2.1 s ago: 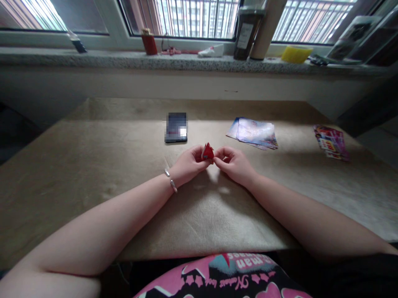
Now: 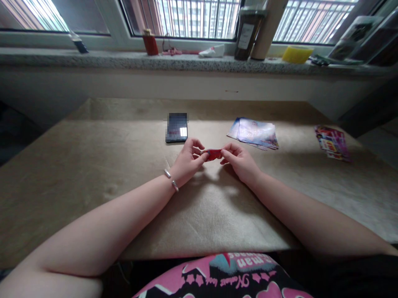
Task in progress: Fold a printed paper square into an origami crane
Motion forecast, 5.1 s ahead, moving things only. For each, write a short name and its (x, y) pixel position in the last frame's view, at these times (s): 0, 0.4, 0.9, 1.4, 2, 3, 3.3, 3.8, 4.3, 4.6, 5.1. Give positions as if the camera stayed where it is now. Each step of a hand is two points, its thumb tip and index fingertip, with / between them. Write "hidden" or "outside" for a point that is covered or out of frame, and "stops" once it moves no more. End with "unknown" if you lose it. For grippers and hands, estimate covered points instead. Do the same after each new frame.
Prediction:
left hand: (209, 154)/(202, 148) (208, 153)/(204, 151) (210, 153)/(209, 151) (213, 156)/(216, 153) (212, 154)/(213, 156) (210, 155)/(207, 154) (211, 154)/(208, 152) (214, 156)/(208, 150) (211, 152)/(206, 150) (213, 155)/(208, 150) (214, 157)/(213, 150)

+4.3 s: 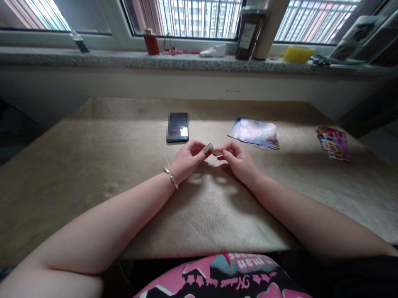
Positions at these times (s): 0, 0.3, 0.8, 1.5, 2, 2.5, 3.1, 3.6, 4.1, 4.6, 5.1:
left hand: (212, 151)/(206, 149) (214, 154)/(208, 150) (215, 156)/(214, 149) (215, 156)/(212, 140) (217, 162)/(214, 146) (213, 153)/(210, 152) (209, 156)/(207, 154) (210, 155)/(203, 153) (212, 149)/(204, 150) (212, 150)/(210, 158) (214, 153)/(212, 156)
right hand: (220, 151)/(224, 153) (221, 147)/(226, 149) (216, 154)/(219, 152) (216, 149)/(219, 152) (218, 148)/(220, 153) (214, 151)/(217, 157) (212, 155)/(217, 160) (213, 154)/(217, 159) (215, 153)/(218, 158) stops

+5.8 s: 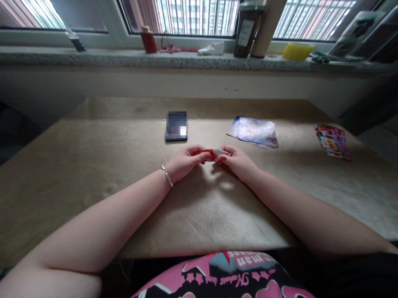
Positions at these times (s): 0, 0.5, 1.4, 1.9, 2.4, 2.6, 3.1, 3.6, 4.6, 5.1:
red and white origami crane: (213, 155) (212, 152) (213, 149) (213, 148) (213, 148) (213, 148) (212, 146) (213, 148) (214, 144) (217, 142)
left hand: (213, 155)/(208, 159) (209, 149)/(206, 155) (206, 147)/(206, 151) (206, 145)/(206, 150) (207, 146)/(208, 150) (207, 146)/(208, 149) (208, 147)/(210, 148) (206, 147)/(210, 149) (204, 138)/(197, 153) (201, 141)/(199, 151)
right hand: (213, 157)/(218, 159) (216, 152)/(216, 155) (217, 151)/(213, 149) (218, 150)/(215, 149) (219, 148)/(218, 148) (218, 149)/(217, 148) (218, 146)/(214, 148) (220, 147)/(219, 146) (224, 135)/(226, 147) (231, 135)/(236, 144)

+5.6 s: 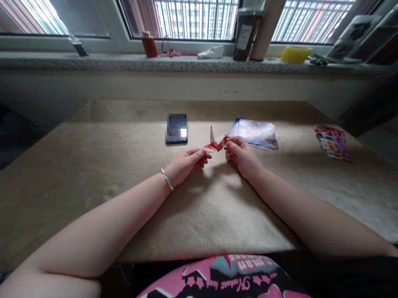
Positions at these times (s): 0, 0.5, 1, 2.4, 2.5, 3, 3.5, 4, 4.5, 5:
red and white origami crane: (216, 146) (214, 150) (211, 156) (215, 153) (214, 153) (214, 152) (214, 151) (213, 147) (214, 145) (212, 143)
left hand: (208, 150)/(209, 156) (210, 155)/(204, 146) (208, 154)/(205, 153) (210, 156)/(204, 142) (210, 155)/(204, 142) (210, 153)/(209, 154) (208, 151)/(206, 155) (203, 147)/(203, 155) (200, 145)/(202, 151) (198, 141)/(198, 150)
right hand: (225, 142)/(229, 143) (219, 148)/(222, 150) (217, 152)/(218, 152) (221, 148)/(220, 149) (220, 149)/(220, 148) (222, 146)/(223, 152) (223, 144)/(221, 149) (225, 137)/(225, 145) (227, 136)/(228, 143) unknown

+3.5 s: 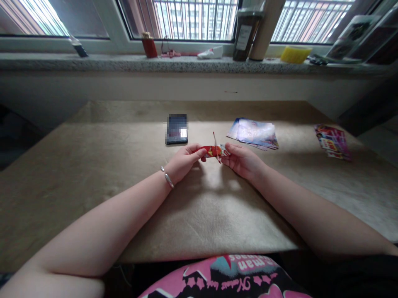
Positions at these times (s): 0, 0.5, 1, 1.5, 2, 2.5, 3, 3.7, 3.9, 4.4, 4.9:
red and white origami crane: (215, 151) (214, 147) (214, 145) (213, 143) (213, 145) (223, 137) (202, 123) (195, 123) stops
left hand: (208, 151)/(206, 155) (204, 147)/(204, 155) (201, 145)/(202, 151) (198, 141)/(198, 150) (208, 151)/(210, 155) (208, 163)/(209, 162) stops
right hand: (223, 144)/(222, 149) (225, 137)/(225, 145) (228, 136)/(228, 143) unknown

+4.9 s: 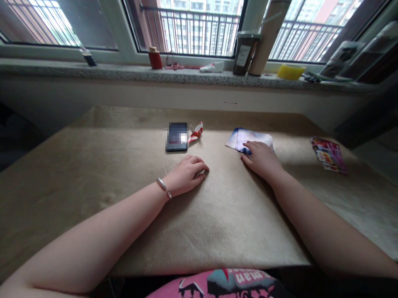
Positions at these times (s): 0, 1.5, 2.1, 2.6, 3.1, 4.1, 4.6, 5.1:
blue and red printed paper square: (254, 142) (231, 149) (214, 159) (212, 168) (211, 170) stops
left hand: (205, 174)/(209, 172) (205, 175)/(209, 172) (206, 172)/(210, 168) (205, 174)/(206, 161) (212, 188)/(214, 169) (215, 187)/(219, 175) (204, 178)/(208, 167) (203, 185)/(206, 168)
right hand: (243, 155)/(243, 145) (232, 164)/(231, 165) (226, 176)/(224, 178) (231, 178)/(229, 180) (224, 173)/(221, 174) (225, 175)/(222, 173) (227, 176)/(219, 175) (228, 168)/(217, 170)

